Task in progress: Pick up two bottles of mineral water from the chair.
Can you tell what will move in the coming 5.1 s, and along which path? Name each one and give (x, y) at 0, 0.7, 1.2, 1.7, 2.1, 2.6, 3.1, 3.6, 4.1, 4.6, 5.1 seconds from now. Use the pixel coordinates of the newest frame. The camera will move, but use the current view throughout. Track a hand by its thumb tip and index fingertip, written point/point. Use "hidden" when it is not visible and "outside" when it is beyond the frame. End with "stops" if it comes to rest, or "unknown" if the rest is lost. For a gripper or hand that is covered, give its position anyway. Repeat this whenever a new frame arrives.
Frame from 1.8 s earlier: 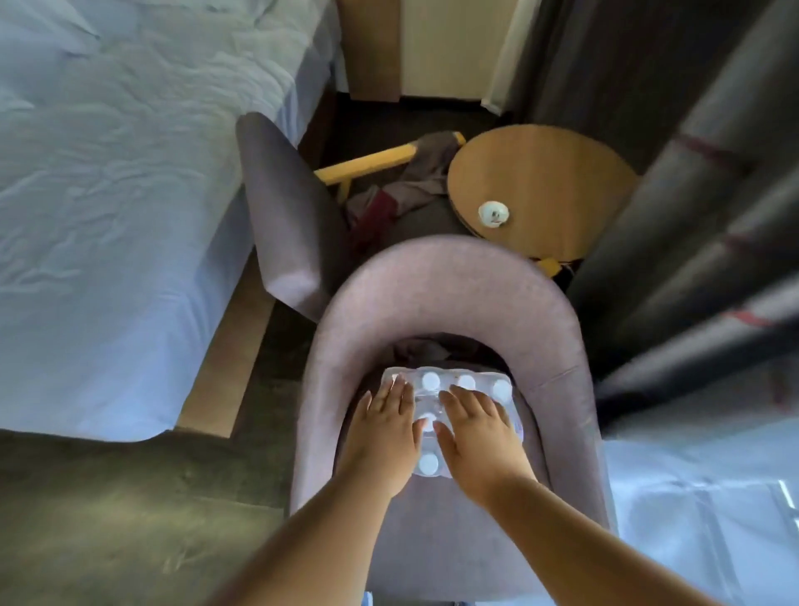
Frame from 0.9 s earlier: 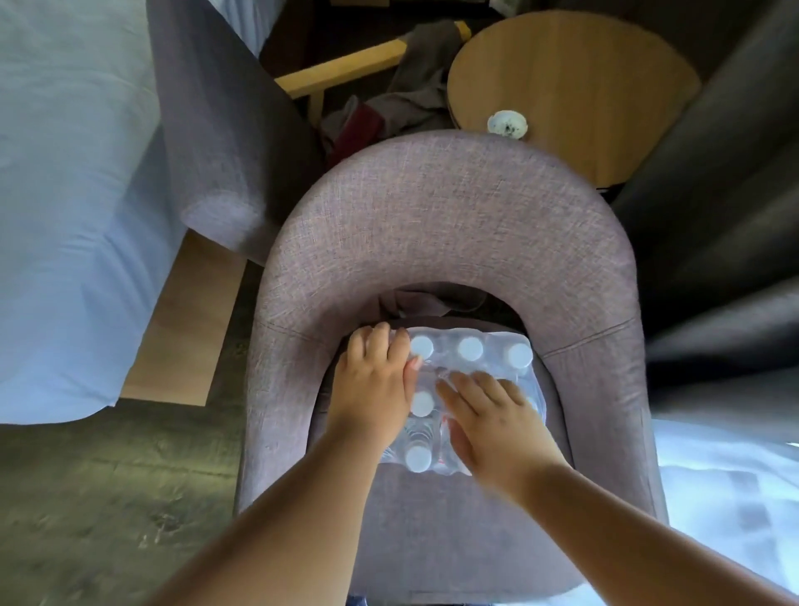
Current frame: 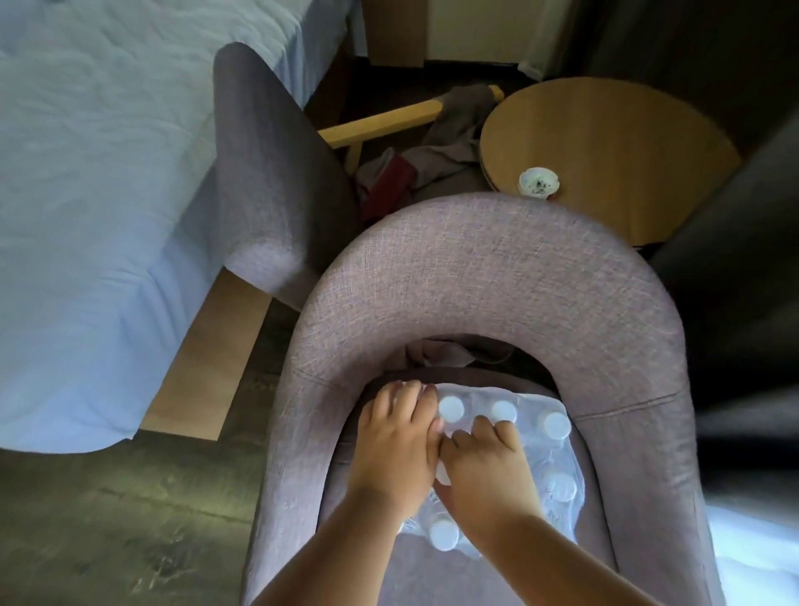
clear water bottle with red and white label: (443, 475) (448, 410) (468, 384) (453, 392) (454, 389) (445, 384) (447, 388) (457, 395) (453, 398) (403, 442) hidden
clear water bottle with red and white label: (500, 475) (500, 475) (500, 475) (500, 475) (496, 473) (508, 444) (518, 401) (516, 404) (516, 411) (490, 421) hidden
left hand: (432, 417)/(424, 402) (414, 370)/(430, 393) (521, 422)/(463, 335) (487, 419)/(451, 377) (489, 417)/(450, 372) (482, 399)/(448, 370) (493, 395)/(453, 368) (504, 411)/(457, 359) (516, 389)/(459, 368) (455, 377)/(452, 365) unknown
right hand: (456, 492)/(466, 476) (445, 322)/(469, 334) (462, 289)/(473, 297) (516, 442)/(511, 419) (499, 474)/(492, 452) (524, 410)/(506, 390) (518, 294)/(517, 312) (555, 332)/(559, 338) (506, 387)/(520, 434) (474, 417)/(466, 414) unknown

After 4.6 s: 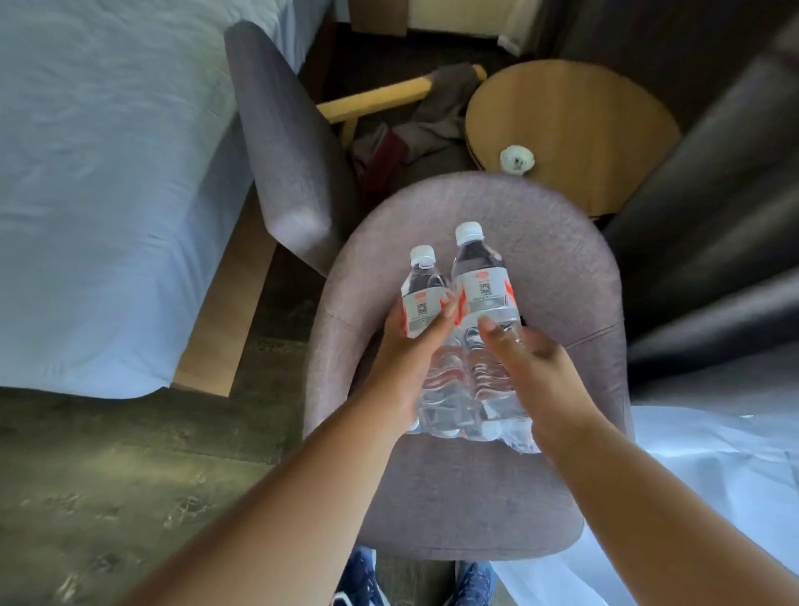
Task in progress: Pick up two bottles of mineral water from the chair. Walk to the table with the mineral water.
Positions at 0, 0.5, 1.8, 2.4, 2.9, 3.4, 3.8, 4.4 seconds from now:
clear water bottle with red and white label: (433, 340) (340, 14) hidden hidden hidden hidden hidden hidden

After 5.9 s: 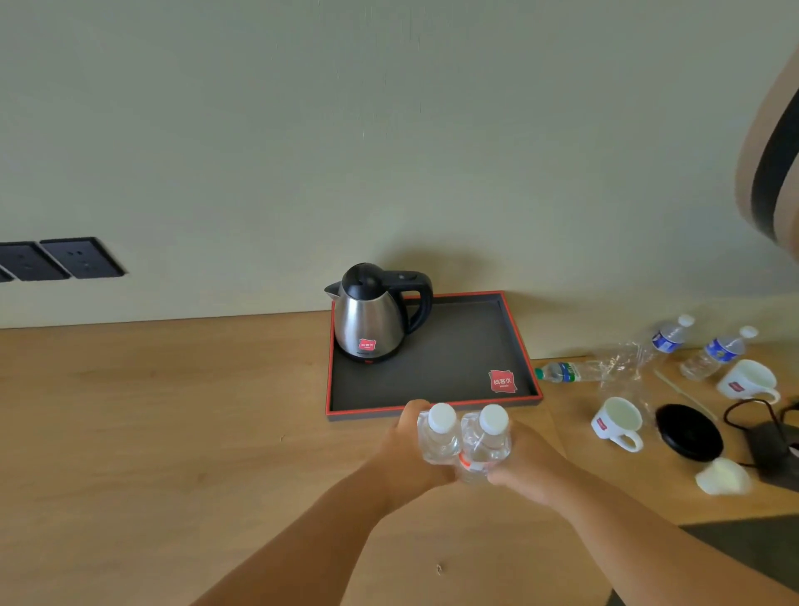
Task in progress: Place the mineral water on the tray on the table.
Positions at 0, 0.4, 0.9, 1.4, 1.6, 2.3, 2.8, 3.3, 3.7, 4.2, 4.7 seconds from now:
clear water bottle with red and white label: (439, 444) (438, 450) (442, 453) (440, 457) (440, 460) (472, 346) (494, 281) (484, 264) (479, 272) stops
clear water bottle with red and white label: (484, 445) (486, 449) (485, 454) (481, 458) (483, 461) (519, 351) (526, 282) (510, 263) stops
left hand: (460, 475)/(441, 417) (461, 418)/(430, 364) (451, 418)/(435, 408) (448, 421)/(434, 411) (441, 418)/(436, 410) (474, 304)/(460, 313) (489, 248)/(475, 246) (481, 236)/(467, 233) (474, 244)/(461, 242) (488, 250)/(472, 239) (459, 244)/(466, 238)
right hand: (481, 483)/(464, 434) (478, 457)/(460, 371) (495, 424)/(488, 419) (487, 423)/(471, 418) (487, 424)/(481, 427) (527, 315)/(512, 313) (536, 254)/(525, 249) (518, 238)/(511, 237) (505, 242)/(497, 237) (507, 243)/(506, 239) (502, 234)/(515, 244)

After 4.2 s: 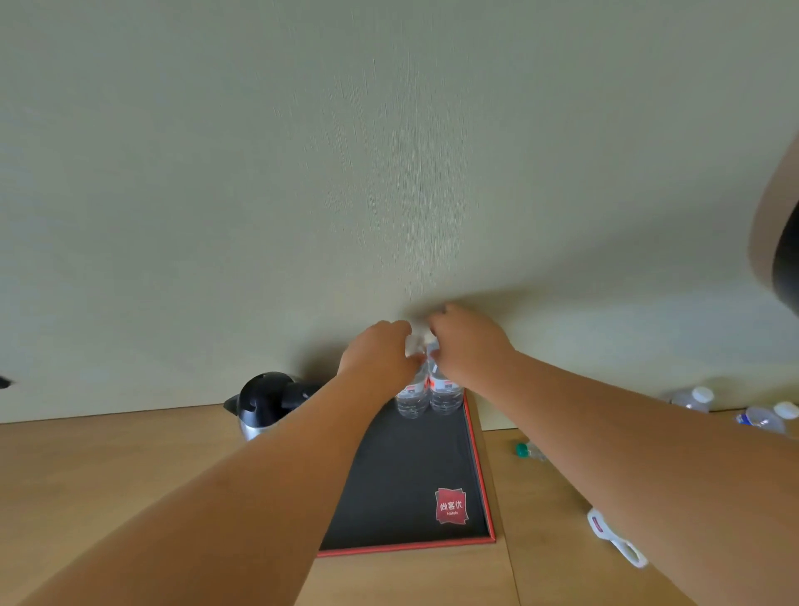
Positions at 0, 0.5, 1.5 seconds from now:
left hand: (419, 351)/(405, 331) (381, 346)/(393, 334) (411, 353)/(408, 337)
right hand: (440, 345)/(442, 336) (432, 335)/(453, 343) (457, 338)/(457, 340)

